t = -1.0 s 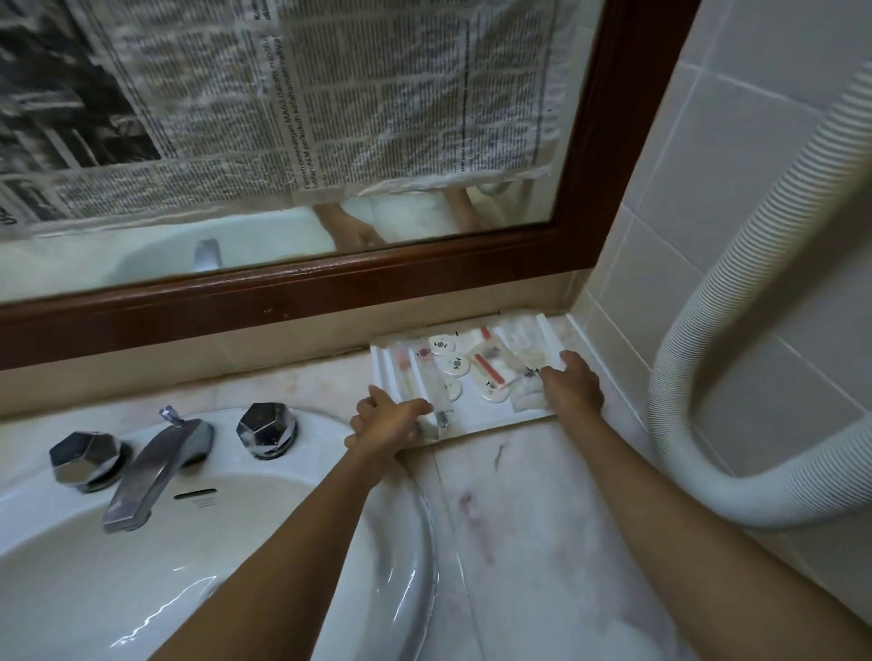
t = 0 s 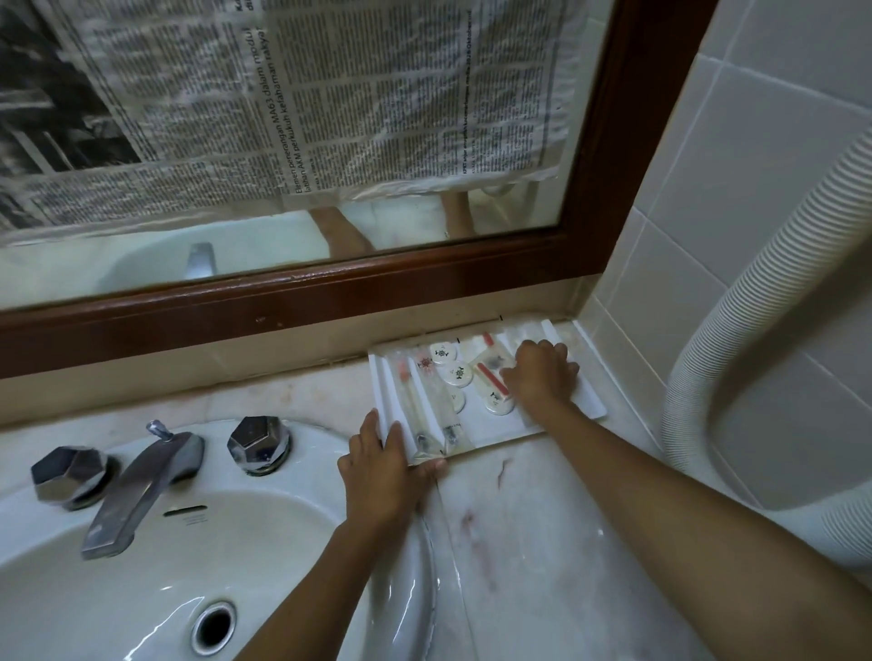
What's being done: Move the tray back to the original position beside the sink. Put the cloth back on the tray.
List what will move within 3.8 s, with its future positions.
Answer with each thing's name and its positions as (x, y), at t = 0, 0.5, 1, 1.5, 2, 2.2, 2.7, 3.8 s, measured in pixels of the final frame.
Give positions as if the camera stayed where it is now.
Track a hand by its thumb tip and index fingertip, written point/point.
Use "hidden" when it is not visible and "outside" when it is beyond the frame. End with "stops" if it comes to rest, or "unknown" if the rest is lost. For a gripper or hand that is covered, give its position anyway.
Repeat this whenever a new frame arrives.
small sachet with red stripe: (499, 373) (530, 362) (548, 369) (519, 411) hidden hidden hidden hidden
left hand: (441, 453)/(401, 424) (439, 451)/(400, 420) (445, 443)/(405, 421) (281, 647)/(266, 598) unknown
right hand: (507, 364)/(520, 357) (560, 354)/(545, 346) (554, 376)/(582, 375) (402, 563)/(407, 539) outside outside outside outside

